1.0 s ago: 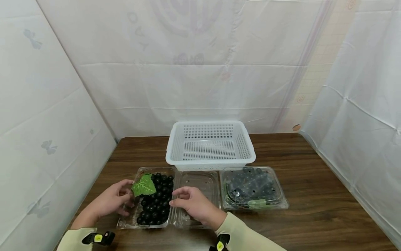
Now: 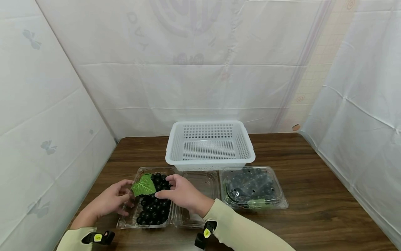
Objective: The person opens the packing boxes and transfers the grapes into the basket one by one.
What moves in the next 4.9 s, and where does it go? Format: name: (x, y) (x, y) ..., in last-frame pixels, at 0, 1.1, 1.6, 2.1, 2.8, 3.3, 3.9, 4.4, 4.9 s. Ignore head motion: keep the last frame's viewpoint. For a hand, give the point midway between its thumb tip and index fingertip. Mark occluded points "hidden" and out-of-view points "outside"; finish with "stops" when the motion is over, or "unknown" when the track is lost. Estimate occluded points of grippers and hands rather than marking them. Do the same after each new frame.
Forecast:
right hand: (155, 188) (148, 180) (151, 180) (150, 181) (150, 180) (151, 180) (148, 181) (146, 182) (144, 182)

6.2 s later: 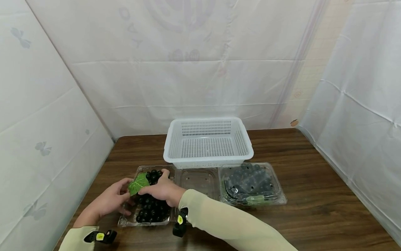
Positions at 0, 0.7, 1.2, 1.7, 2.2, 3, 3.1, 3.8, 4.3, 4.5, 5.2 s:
bunch of black grapes with green leaf: (152, 196) (152, 196) (153, 195) (151, 195) (150, 195) (151, 195) (150, 194) (150, 192) (152, 190) (153, 188) (161, 171)
right hand: (145, 180) (145, 182) (147, 180) (147, 180) (146, 179) (147, 179) (147, 178) (146, 178) (147, 173) (149, 172) (159, 155)

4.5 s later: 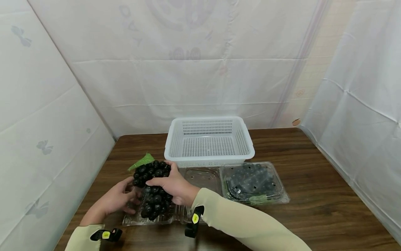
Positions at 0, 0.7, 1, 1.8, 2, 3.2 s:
bunch of black grapes with green leaf: (154, 188) (161, 170) (168, 158) (180, 138) (182, 135) (187, 139)
right hand: (150, 171) (159, 154) (166, 145) (180, 126) (183, 124) (187, 130)

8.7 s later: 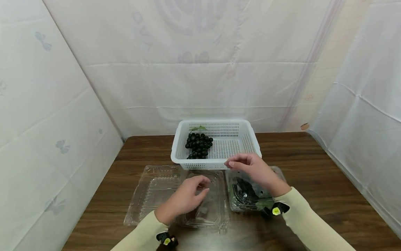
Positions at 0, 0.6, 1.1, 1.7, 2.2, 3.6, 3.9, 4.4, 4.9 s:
left hand: (205, 187) (214, 187) (219, 190) (224, 193) stops
right hand: (223, 164) (234, 192) (242, 200) (241, 201) (241, 201) (235, 202) (236, 202) (234, 198) (233, 198)

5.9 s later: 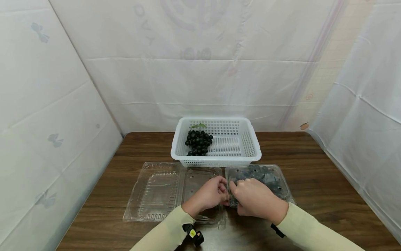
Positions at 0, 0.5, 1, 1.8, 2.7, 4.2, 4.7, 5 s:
right hand: (233, 197) (233, 197) (233, 195) (232, 194) (234, 195) (235, 194) (245, 195) (252, 195)

